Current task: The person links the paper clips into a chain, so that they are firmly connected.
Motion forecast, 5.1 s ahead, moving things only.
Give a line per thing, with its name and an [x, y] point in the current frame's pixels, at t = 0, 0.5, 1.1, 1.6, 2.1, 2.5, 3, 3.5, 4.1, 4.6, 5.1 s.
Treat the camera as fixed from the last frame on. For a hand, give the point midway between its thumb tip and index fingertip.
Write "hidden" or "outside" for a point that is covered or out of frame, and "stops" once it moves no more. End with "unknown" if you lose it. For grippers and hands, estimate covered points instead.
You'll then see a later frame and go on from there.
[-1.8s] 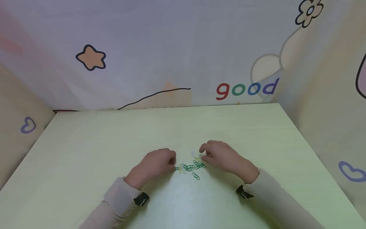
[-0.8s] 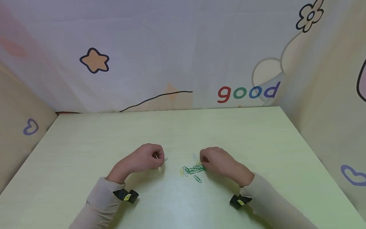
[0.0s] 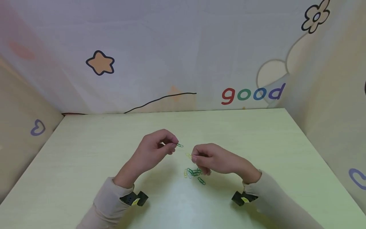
green paper clip: [179, 145] [188, 151] [188, 145] [192, 148] [190, 148] [190, 146] [192, 148] [193, 148] [201, 140] [204, 137] [202, 140]
yellow paper clip: [189, 156] [189, 154] [191, 153] [194, 152] [197, 148] [195, 149] [199, 155] hidden hidden hidden hidden
green paper clip: [190, 171] [190, 171] [190, 171] [190, 171] [190, 171] [190, 171] [190, 171] [190, 171] [190, 171] [190, 171] [190, 161]
left hand: [179, 143] [186, 150] [186, 144] [191, 146] [188, 144] [187, 143] [190, 144] [192, 145] [189, 146] [192, 162] [191, 166]
right hand: [196, 160] [196, 156] [199, 152] [203, 151] [206, 147] [201, 151] [198, 151] [201, 151] [208, 145] stops

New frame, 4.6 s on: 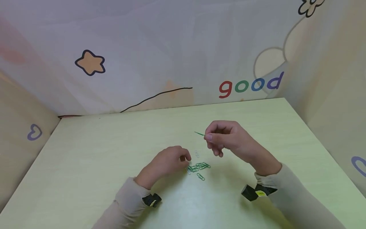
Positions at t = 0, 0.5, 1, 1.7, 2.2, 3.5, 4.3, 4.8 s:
green paper clip: [200, 134] [198, 136] [196, 140] [194, 143] [193, 143] [195, 150] [198, 155] hidden
green paper clip: [190, 168] [188, 158] [186, 148] [186, 141] [186, 141] [186, 146] [189, 150] [197, 139]
left hand: [190, 159] [189, 164] [188, 145] [186, 132] [187, 132] [185, 135] [190, 139] [186, 135]
right hand: [207, 138] [206, 140] [204, 141] [201, 146] [200, 147] [199, 151] [197, 152] [205, 143]

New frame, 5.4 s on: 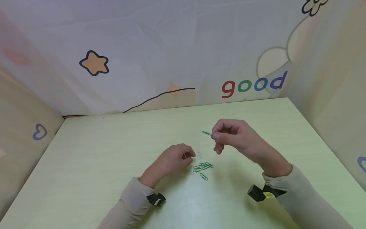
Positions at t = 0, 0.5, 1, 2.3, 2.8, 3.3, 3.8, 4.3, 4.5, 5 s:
yellow paper clip: hidden hidden hidden [211, 156] [212, 153] [212, 150] [212, 150] [217, 149] hidden hidden
green paper clip: [206, 133] [209, 132] [208, 132] [197, 144] [198, 141] [200, 139] [199, 138] [201, 138] [199, 140] [193, 149]
pale blue paper clip: [192, 172] [192, 172] hidden [190, 140] [192, 141] [195, 141] [194, 140] [194, 141] [191, 141] [190, 147]
left hand: [194, 156] [191, 163] [189, 166] [190, 141] [191, 143] [192, 143] [192, 143] [190, 144] [186, 142] [185, 146]
right hand: [214, 137] [215, 135] [215, 135] [203, 145] [205, 142] [206, 139] [205, 138] [209, 137] [208, 140] [198, 146]

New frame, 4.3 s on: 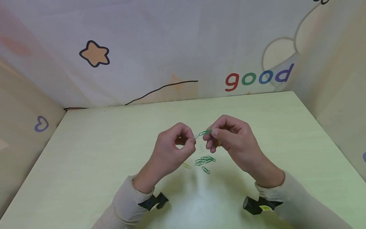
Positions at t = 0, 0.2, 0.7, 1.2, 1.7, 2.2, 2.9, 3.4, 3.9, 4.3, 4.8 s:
green paper clip: [204, 133] [202, 135] [196, 144] hidden hidden hidden hidden hidden hidden hidden hidden
pale blue paper clip: [197, 136] [193, 136] [192, 142] [194, 146] [203, 131] [214, 120] [209, 126] [204, 133] [203, 135] [201, 137] [198, 141]
green paper clip: hidden [199, 161] [199, 161] [199, 161] [199, 161] [199, 161] [190, 155] [188, 158] [187, 160] [182, 152] [185, 143]
left hand: [192, 139] [188, 137] [188, 140] [189, 144] [189, 140] [195, 157] [188, 153] [187, 156] [187, 159] [180, 152] [188, 139]
right hand: [212, 132] [211, 135] [201, 141] [200, 149] [208, 137] [219, 127] [214, 130] [210, 135] [210, 137] [209, 138] [205, 141]

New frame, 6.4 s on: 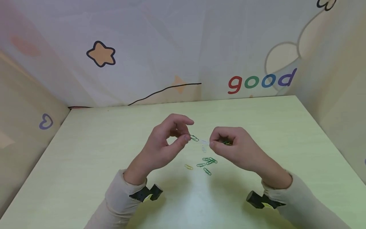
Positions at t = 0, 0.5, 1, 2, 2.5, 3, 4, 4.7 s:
pale blue paper clip: [204, 141] [202, 143] [206, 140] [213, 133] hidden hidden hidden hidden
green paper clip: [194, 138] [194, 139] [196, 142] [202, 131] [217, 115] [216, 117] [211, 122] [203, 133]
green paper clip: [206, 159] [206, 159] [206, 159] [206, 159] [206, 159] [199, 159] [198, 162] [195, 138]
left hand: [192, 130] [191, 133] [194, 135] [194, 129] [202, 156] [198, 155] [195, 157] [197, 134]
right hand: [212, 144] [208, 147] [199, 141] [209, 133] [223, 121] [222, 122] [218, 125] [210, 136]

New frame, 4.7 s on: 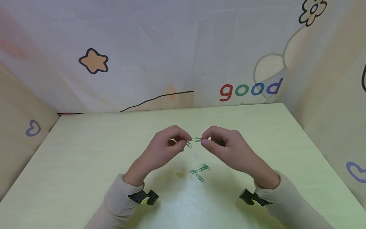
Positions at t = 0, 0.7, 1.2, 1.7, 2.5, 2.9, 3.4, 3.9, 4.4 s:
green paper clip: [196, 139] [198, 142] [197, 143] [200, 143] [198, 144] [196, 146] [199, 148] [201, 159] hidden
green paper clip: [189, 144] [190, 142] [192, 143] [194, 145] [195, 148] [190, 148] [191, 146] [195, 153] [197, 148]
left hand: [190, 140] [188, 135] [190, 136] [192, 139] [195, 141] [191, 138] [188, 131] [193, 137] [195, 139]
right hand: [203, 142] [204, 144] [204, 145] [205, 144] [204, 144] [205, 146] [206, 149] [197, 155] [204, 149]

